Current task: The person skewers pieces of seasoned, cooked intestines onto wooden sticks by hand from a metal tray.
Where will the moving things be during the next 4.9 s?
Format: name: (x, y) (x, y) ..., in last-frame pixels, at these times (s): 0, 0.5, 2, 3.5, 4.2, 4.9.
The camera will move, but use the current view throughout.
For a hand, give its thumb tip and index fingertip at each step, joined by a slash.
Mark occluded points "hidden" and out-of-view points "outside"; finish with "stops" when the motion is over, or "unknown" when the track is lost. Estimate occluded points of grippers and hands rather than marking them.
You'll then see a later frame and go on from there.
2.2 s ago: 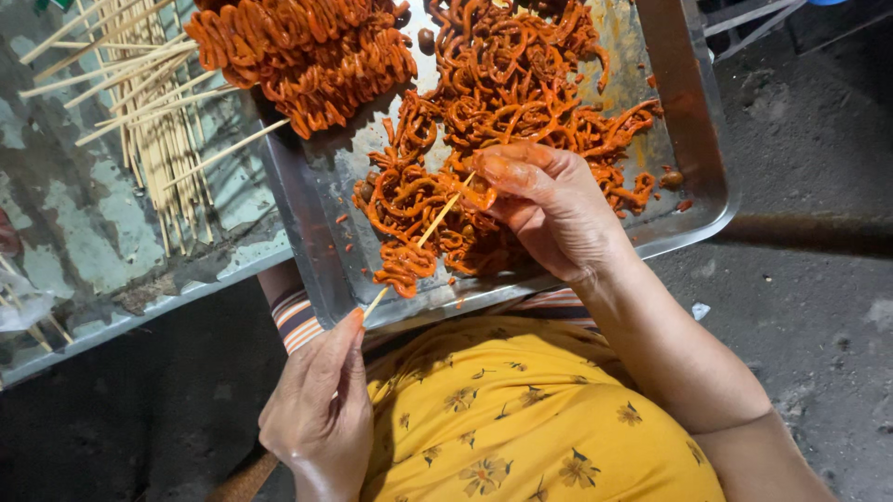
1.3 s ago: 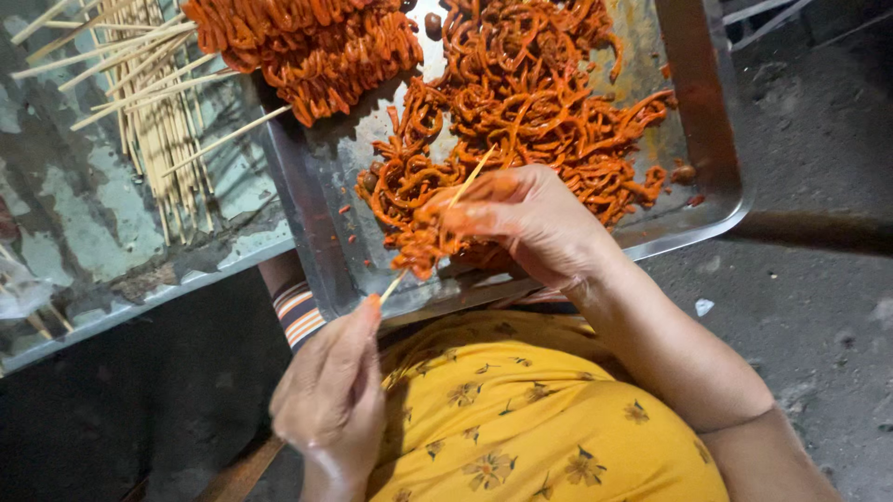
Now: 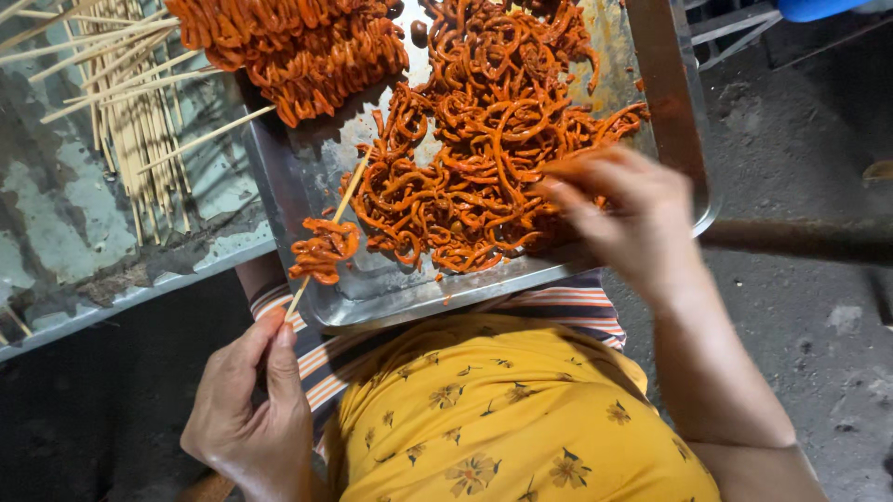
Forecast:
wooden skewer partly threaded with intestines: (325, 247) (330, 249) (324, 257) (432, 268) (420, 268) (420, 259)
orange seasoned intestine strand: hidden hidden hidden (501, 203) (480, 197) (497, 244)
left hand: (285, 324)/(270, 319) (282, 327)/(269, 320) (279, 330)/(267, 322) (362, 342)/(351, 321) (357, 340)/(342, 323) (361, 332)/(347, 319)
right hand: (550, 191)/(557, 171) (501, 268)/(497, 244) (603, 191)/(596, 162) (524, 184)/(513, 169) (507, 201)/(499, 174) (510, 202)/(488, 240)

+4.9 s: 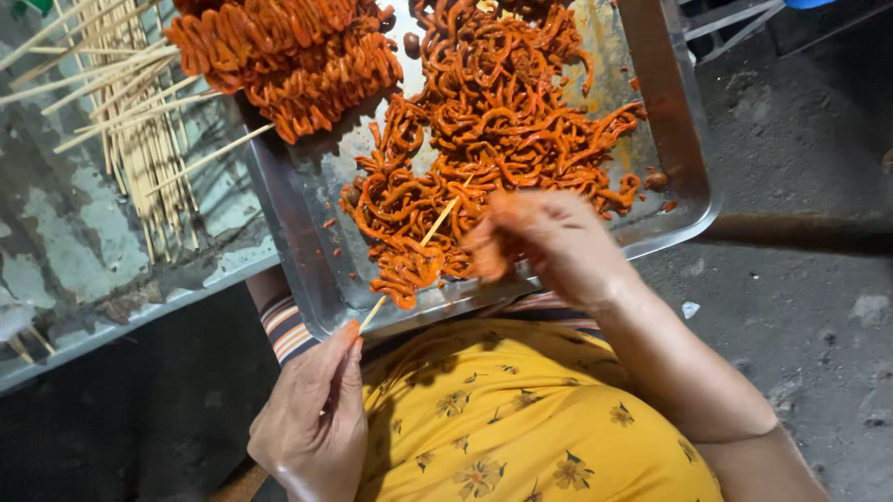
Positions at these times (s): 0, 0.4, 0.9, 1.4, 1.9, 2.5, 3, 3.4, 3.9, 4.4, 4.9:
wooden skewer partly threaded with intestines: (409, 265) (411, 264) (405, 260) (404, 264) (401, 268) (412, 263) (430, 254) (432, 247) (346, 254) (306, 263) (308, 272)
orange seasoned intestine strand: (487, 247) (468, 181) (459, 192) (455, 190) (449, 191) (452, 209) (442, 236) (440, 233) (354, 238) (312, 245) (315, 254)
left hand: (353, 339)/(338, 326) (356, 340)/(346, 324) (353, 337)/(338, 322) (352, 344)/(339, 329) (350, 345)/(333, 331) (354, 339)/(343, 326) (371, 326)/(360, 315) (379, 325)/(370, 310) (301, 340)/(294, 328) (264, 349)/(252, 346) (265, 354)/(247, 344)
right hand: (498, 205)/(479, 243) (505, 166)/(490, 157) (489, 185)/(482, 165) (483, 192)/(482, 168) (482, 210)/(480, 179) (483, 191)/(460, 176) (469, 220)/(483, 241) (447, 257)/(432, 232) (504, 240)/(490, 216) (533, 141)/(527, 120) (534, 161)/(529, 141)

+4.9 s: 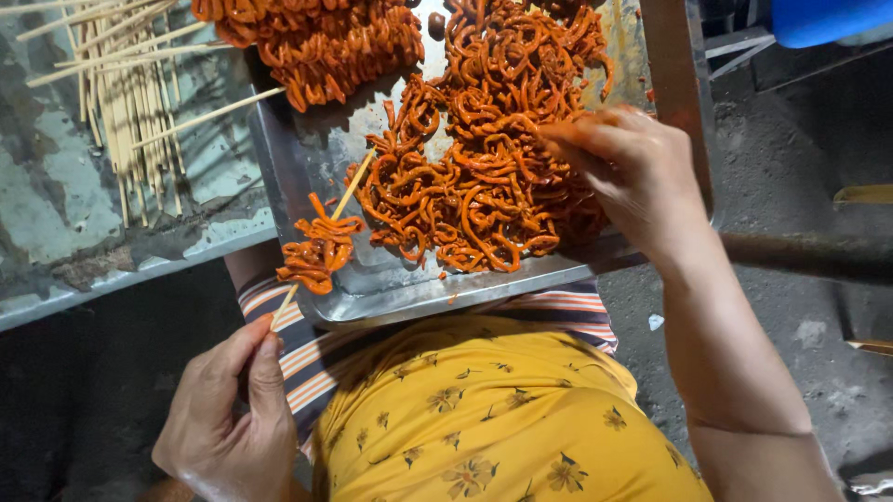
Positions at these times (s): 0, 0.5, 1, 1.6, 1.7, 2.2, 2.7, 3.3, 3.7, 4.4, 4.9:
right hand: (557, 151)/(555, 130) (510, 134)/(512, 111) (597, 176)/(593, 157) (604, 176)/(606, 146) (595, 181)/(600, 150) (473, 255)/(485, 235) (620, 195)/(613, 181) (502, 202)/(485, 172) (511, 179)/(518, 161) (584, 156)/(582, 142) (605, 154)/(593, 152)

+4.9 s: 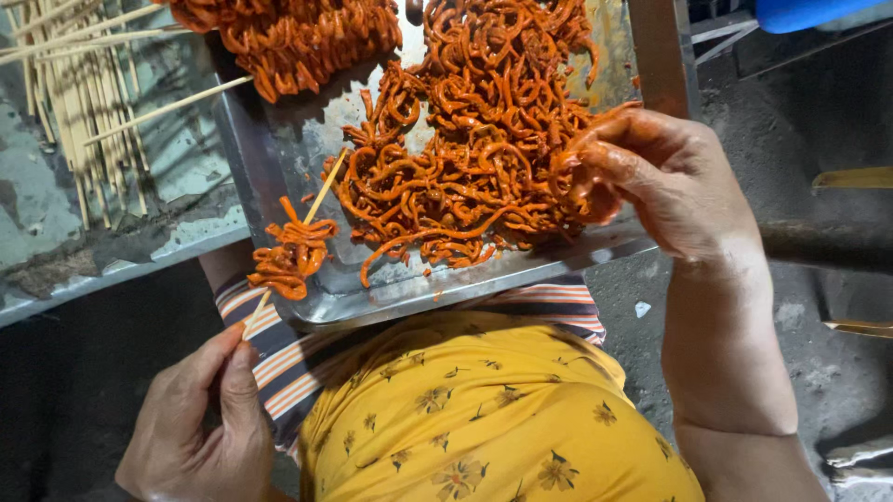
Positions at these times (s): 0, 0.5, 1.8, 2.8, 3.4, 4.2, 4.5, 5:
wooden skewer partly threaded with intestines: (293, 248) (305, 246) (305, 246) (308, 247) (358, 252) (412, 257) stops
orange seasoned intestine strand: hidden hidden hidden (509, 159) (507, 202) (476, 204) (480, 209) (467, 203)
left hand: (243, 336)/(229, 330) (250, 336)/(239, 327) (250, 334)/(239, 329) (251, 332)/(239, 329) (296, 337)/(282, 328) (343, 336)/(332, 319) (340, 338)/(331, 319) (351, 344)/(340, 324)
right hand: (600, 150)/(588, 148) (596, 147)/(594, 128) (558, 207)/(550, 180) (519, 182)/(525, 158) (535, 158)/(519, 149) (513, 187)/(491, 162) (508, 187)/(495, 161) (491, 210)/(495, 172)

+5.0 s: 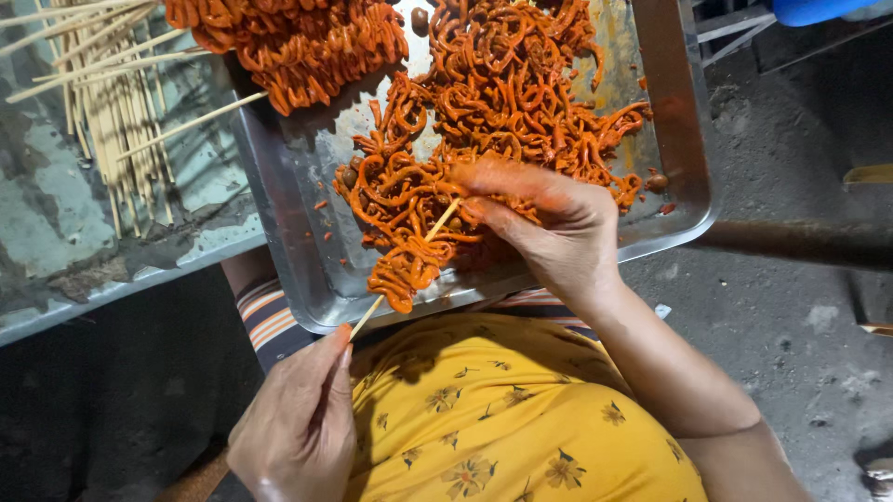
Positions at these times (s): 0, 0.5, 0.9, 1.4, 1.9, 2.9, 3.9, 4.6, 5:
wooden skewer partly threaded with intestines: (410, 265) (414, 264) (410, 257) (412, 262) (415, 243) (434, 245) (431, 242) (438, 238) (437, 237)
orange seasoned intestine strand: (458, 209) (468, 185) (463, 190) (462, 198) (433, 220) (451, 219) hidden hidden hidden
left hand: (347, 345)/(335, 326) (350, 343)/(340, 325) (348, 338)/(339, 320) (348, 344)/(338, 323) (352, 318)/(341, 305) (372, 329)/(365, 308) (377, 325)/(371, 301) (386, 314)/(380, 297) (387, 312)/(381, 295)
right hand: (482, 215)/(484, 178) (510, 166)/(481, 153) (506, 178)/(492, 163) (497, 188)/(483, 172) (487, 200)/(460, 181) (437, 249)/(432, 212) (451, 211)/(430, 202) (432, 256)/(420, 220) (447, 227)/(427, 210)

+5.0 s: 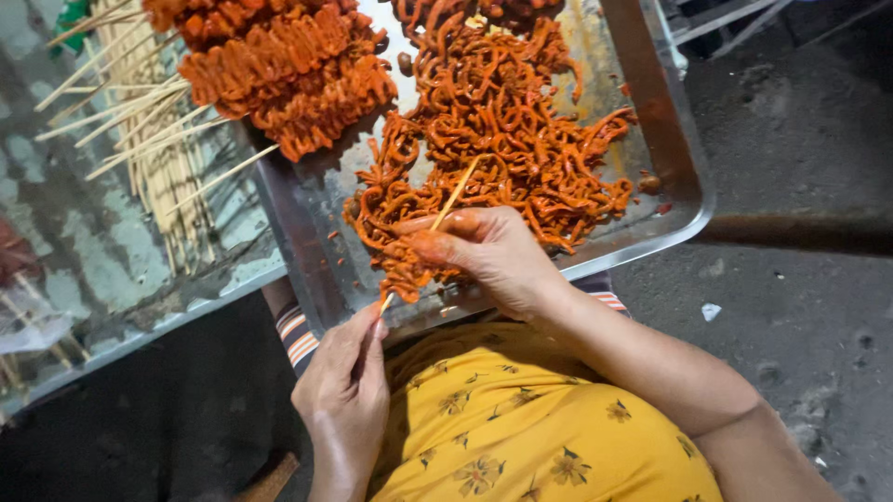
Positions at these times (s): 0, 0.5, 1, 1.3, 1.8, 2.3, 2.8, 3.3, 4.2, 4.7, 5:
wooden skewer partly threaded with intestines: (419, 252) (420, 248) (388, 211) (409, 211) (380, 198) (357, 193) (364, 185) (369, 191) (385, 208) (375, 196) (381, 206)
left hand: (377, 326)/(370, 311) (382, 319)/(374, 307) (360, 282)/(354, 269) (373, 278)/(371, 265) (363, 275)/(359, 259) (342, 268)/(340, 254) (341, 264)/(339, 252) (343, 268)/(343, 254) (359, 275)/(355, 261) (346, 267)/(342, 254) (344, 278)/(342, 262)
right hand: (426, 242)/(410, 228) (407, 288)/(393, 246) (505, 241)/(506, 217) (541, 214)/(545, 199) (532, 204)/(536, 186) (499, 252)/(498, 227) (533, 186)/(520, 178) (516, 193)/(508, 179) (531, 212)/(523, 168) (572, 237)/(559, 191) (600, 221)/(591, 185)

